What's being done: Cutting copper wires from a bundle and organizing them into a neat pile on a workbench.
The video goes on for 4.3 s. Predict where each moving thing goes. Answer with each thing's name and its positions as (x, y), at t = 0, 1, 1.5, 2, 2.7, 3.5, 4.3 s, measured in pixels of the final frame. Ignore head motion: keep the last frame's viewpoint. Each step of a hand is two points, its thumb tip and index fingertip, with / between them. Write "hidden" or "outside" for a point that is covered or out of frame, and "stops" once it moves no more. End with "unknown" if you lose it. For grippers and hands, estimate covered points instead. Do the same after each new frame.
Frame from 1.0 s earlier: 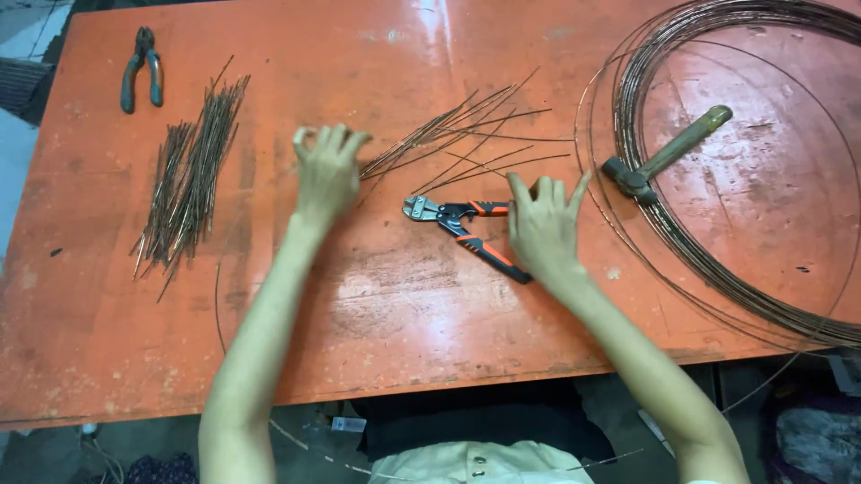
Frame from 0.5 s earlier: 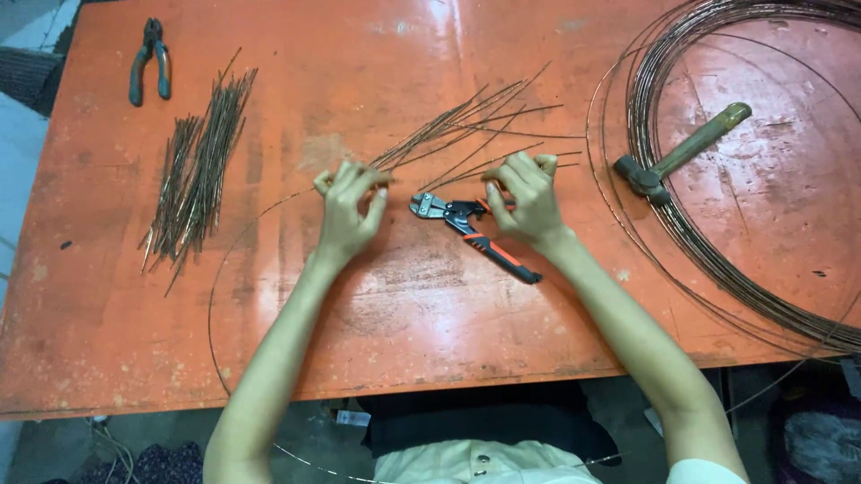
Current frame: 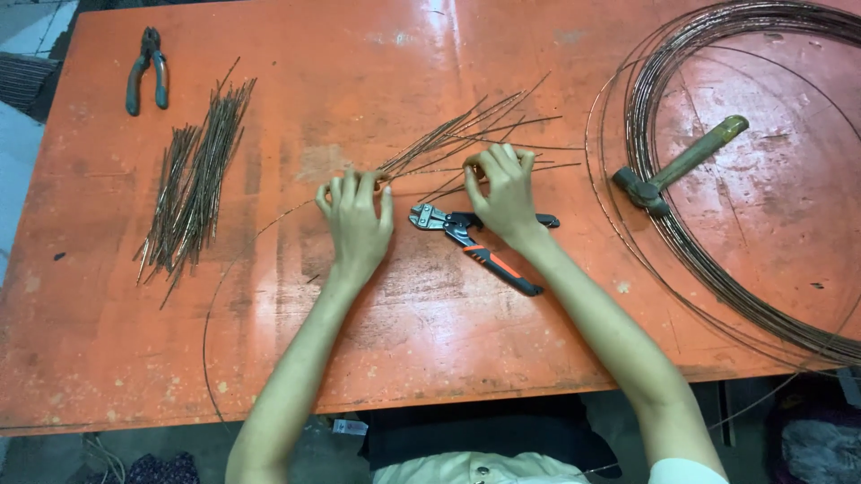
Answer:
left hand: (386, 190)/(385, 179) (387, 198)/(393, 187) (374, 190)/(371, 166) (383, 196)/(383, 188) (379, 196)/(361, 179) (387, 194)/(385, 188) (389, 191)/(382, 194)
right hand: (467, 166)/(467, 170) (462, 168)/(476, 170) (443, 186)/(474, 127) (402, 179)/(437, 125) (400, 190)/(414, 131) (404, 176)/(436, 117) (399, 186)/(431, 128)

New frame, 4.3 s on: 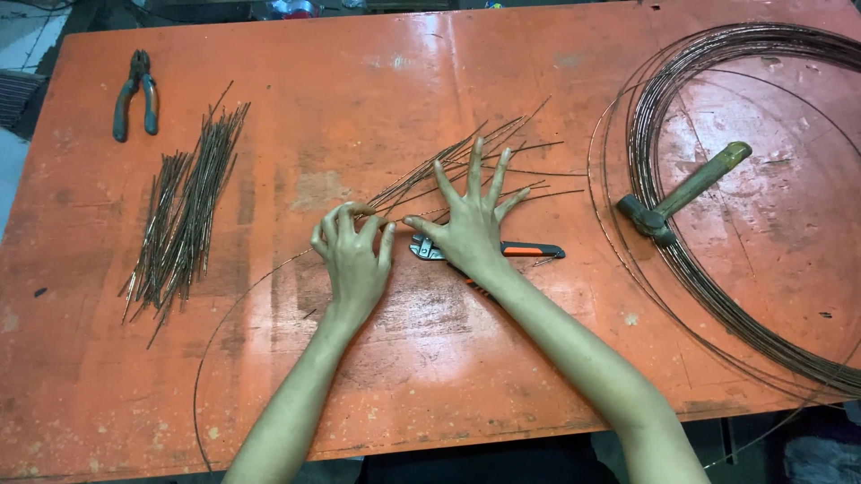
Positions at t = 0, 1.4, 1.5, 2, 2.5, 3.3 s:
left hand: (391, 224)/(382, 228) (388, 222)/(374, 234) (389, 222)/(373, 234) (387, 221)/(373, 236) (377, 216)/(365, 230) (386, 221)/(373, 233)
right hand: (401, 221)/(434, 161) (405, 216)/(440, 161) (404, 217)/(440, 163) (405, 215)/(437, 159) (410, 206)/(455, 140) (404, 216)/(466, 141)

